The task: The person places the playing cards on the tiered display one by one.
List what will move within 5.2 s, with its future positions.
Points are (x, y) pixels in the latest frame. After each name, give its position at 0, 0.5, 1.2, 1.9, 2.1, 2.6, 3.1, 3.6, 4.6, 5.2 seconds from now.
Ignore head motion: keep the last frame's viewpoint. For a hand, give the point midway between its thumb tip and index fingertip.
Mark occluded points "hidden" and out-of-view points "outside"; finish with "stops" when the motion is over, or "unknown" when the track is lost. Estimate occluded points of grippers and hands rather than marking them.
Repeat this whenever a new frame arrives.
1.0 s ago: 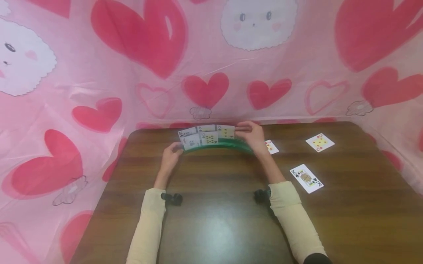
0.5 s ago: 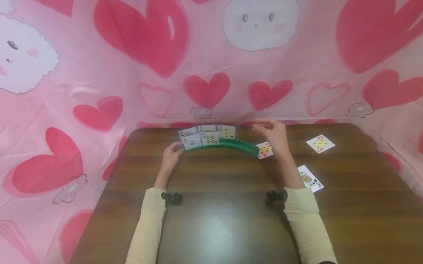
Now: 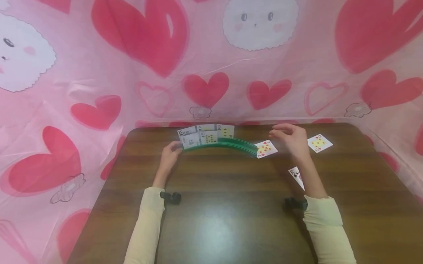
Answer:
king of spades playing card: (301, 178) (301, 178) (301, 178) (306, 178) (304, 178) (319, 149) (313, 140) (317, 137) (292, 122) (266, 122)
right hand: (274, 129) (285, 139) (300, 153) (305, 176) (304, 177) (324, 145) (316, 137) (319, 132) (296, 114) (272, 117)

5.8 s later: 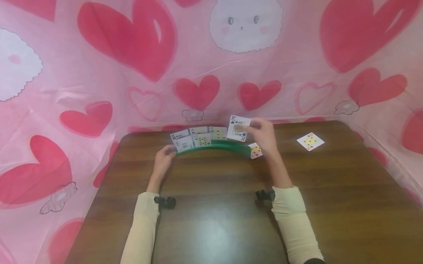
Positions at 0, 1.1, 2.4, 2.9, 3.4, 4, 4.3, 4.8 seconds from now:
king of spades playing card: (239, 128) (225, 138) (222, 140) stops
right hand: (245, 124) (231, 134) (227, 137) (227, 138) (227, 139) (236, 135) (250, 133) (266, 135)

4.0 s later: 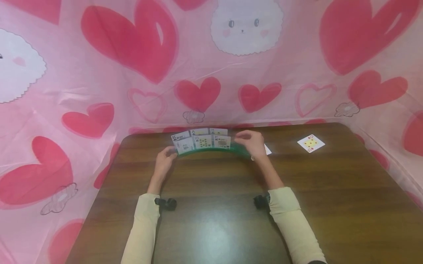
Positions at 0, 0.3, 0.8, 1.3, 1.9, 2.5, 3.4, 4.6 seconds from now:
seven of hearts playing card: (266, 150) (266, 150) (266, 150) (258, 151) (262, 151) (265, 151) (266, 153) (274, 161)
right hand: (236, 137) (251, 134) (267, 137) (263, 146) (269, 152) (272, 150) (274, 152) (269, 154)

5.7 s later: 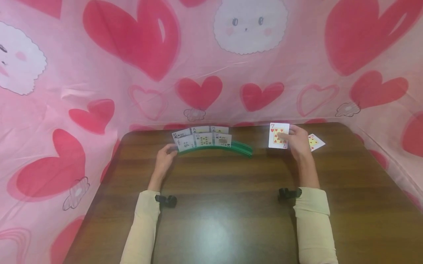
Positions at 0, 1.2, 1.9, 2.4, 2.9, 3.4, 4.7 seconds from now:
seven of hearts playing card: (279, 136) (269, 129) (264, 128) (254, 129) (248, 132) (242, 134) (240, 135)
right hand: (281, 130) (276, 125) (271, 125) (261, 126) (254, 129) (247, 133) (246, 133)

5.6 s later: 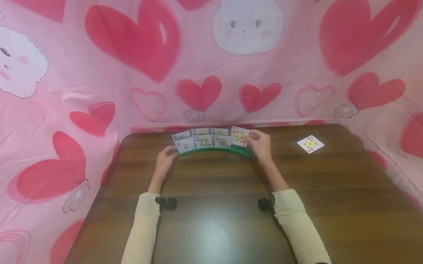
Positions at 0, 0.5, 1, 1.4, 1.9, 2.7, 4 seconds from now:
right hand: (245, 134) (245, 135) (244, 136) (244, 137) (258, 137) (318, 139) (315, 133)

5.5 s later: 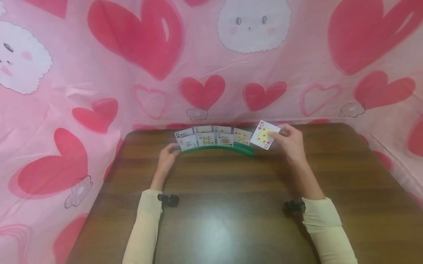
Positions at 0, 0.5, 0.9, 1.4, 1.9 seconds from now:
five of diamonds playing card: (265, 135) (255, 139) (250, 143) (248, 144) (247, 144)
right hand: (273, 132) (263, 136) (258, 140) (255, 141) (254, 142)

